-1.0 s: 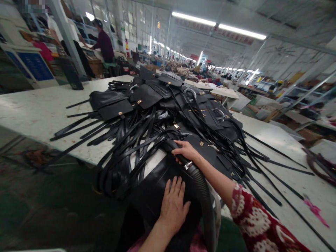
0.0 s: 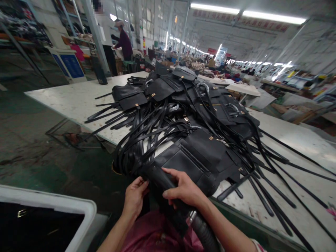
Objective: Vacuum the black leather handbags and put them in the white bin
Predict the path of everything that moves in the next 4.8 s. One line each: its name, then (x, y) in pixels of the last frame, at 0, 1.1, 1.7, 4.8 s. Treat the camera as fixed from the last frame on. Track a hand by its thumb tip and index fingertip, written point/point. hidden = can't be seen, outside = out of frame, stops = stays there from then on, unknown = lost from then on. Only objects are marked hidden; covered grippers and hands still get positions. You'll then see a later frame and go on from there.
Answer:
black vacuum nozzle with hose: (169, 193) (230, 243) outside (212, 177)
black leather handbag with gold clasp: (184, 162) (188, 168) (189, 170) (192, 167)
left hand: (151, 181)/(149, 179) (189, 220)/(188, 216) (191, 217)/(191, 218) (187, 158)/(188, 157)
right hand: (163, 196)/(161, 169) outside/(219, 219) outside/(217, 244) (213, 185)/(216, 169)

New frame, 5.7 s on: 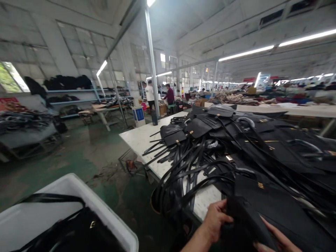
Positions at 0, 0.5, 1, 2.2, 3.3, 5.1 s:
black vacuum nozzle with hose: hidden hidden (264, 236) (268, 230) outside outside
black leather handbag with gold clasp: (252, 213) (253, 203) (257, 222) (276, 249) (271, 246) hidden
left hand: (235, 227)/(237, 203) (236, 231)/(238, 208) (239, 226)/(242, 210) (251, 224)/(245, 208) (257, 225)/(237, 195) unknown

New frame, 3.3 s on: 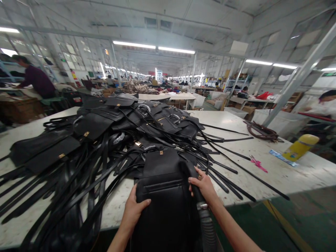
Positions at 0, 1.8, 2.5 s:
black vacuum nozzle with hose: (195, 183) (215, 209) (187, 214)
black leather handbag with gold clasp: (164, 200) hidden (40, 148)
black leather handbag with gold zipper and buckles: hidden (173, 169) (166, 172)
right hand: (190, 179)/(193, 168) (211, 215)/(216, 197) (190, 232)/(186, 207)

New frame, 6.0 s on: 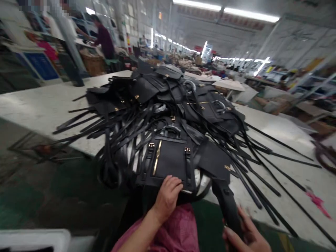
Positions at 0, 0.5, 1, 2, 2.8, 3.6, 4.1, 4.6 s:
black vacuum nozzle with hose: hidden (210, 194) (195, 146) (174, 143) hidden hidden (200, 212) (179, 225)
black leather handbag with gold zipper and buckles: (169, 161) (168, 160) (166, 160) (167, 163) hidden (154, 144) (147, 164) (148, 162)
left hand: (177, 189)/(184, 186) (183, 186)/(187, 173) (189, 179)/(189, 166) (190, 179)/(189, 167) unknown

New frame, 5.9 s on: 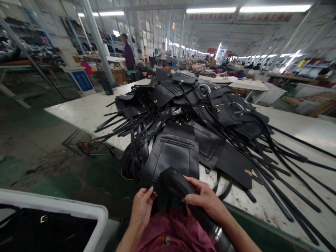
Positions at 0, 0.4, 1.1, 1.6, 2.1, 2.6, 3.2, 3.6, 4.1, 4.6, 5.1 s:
black vacuum nozzle with hose: (186, 195) (175, 206) (196, 180) (206, 156) (174, 150) (172, 152) (206, 154) (209, 145) (209, 158) (210, 149) (216, 156)
left hand: (155, 188)/(151, 190) (152, 189)/(150, 183) (147, 198)/(136, 186) (184, 165)/(185, 153) (184, 166)/(183, 157) (183, 167)/(183, 156) (182, 165)/(184, 153) (182, 165)/(185, 154) (188, 139)/(191, 138) (185, 139)/(190, 137) (189, 140)/(192, 139)
right hand: (186, 199)/(179, 178) (176, 218)/(170, 188) (193, 180)/(192, 163) (202, 148)/(199, 146) (167, 146)/(166, 139) (165, 146)/(164, 140) (201, 146)/(201, 141) (208, 137)/(207, 138) (206, 151)/(205, 146) (205, 143)/(203, 142) (214, 147)/(210, 143)

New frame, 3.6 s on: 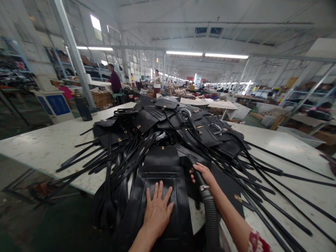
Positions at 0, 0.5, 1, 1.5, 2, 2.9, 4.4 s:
black vacuum nozzle with hose: (197, 175) (199, 192) (198, 181) (205, 188) (199, 186) (204, 183) (231, 212)
black leather handbag with gold zipper and buckles: (158, 196) (162, 195) (162, 197) (161, 197) (159, 198) (162, 178) (157, 184)
left hand: (170, 204)/(172, 189) (175, 168)/(178, 166) (172, 168)/(177, 165) (176, 169)/(180, 167) (177, 170)/(180, 168) (176, 169)/(179, 170) (148, 167)/(137, 162)
right hand: (194, 166)/(194, 166) (194, 184)/(193, 176) (192, 174)/(191, 172) (201, 178)/(198, 171) (198, 176)/(198, 177) (201, 174)/(197, 167) (237, 222)/(228, 201)

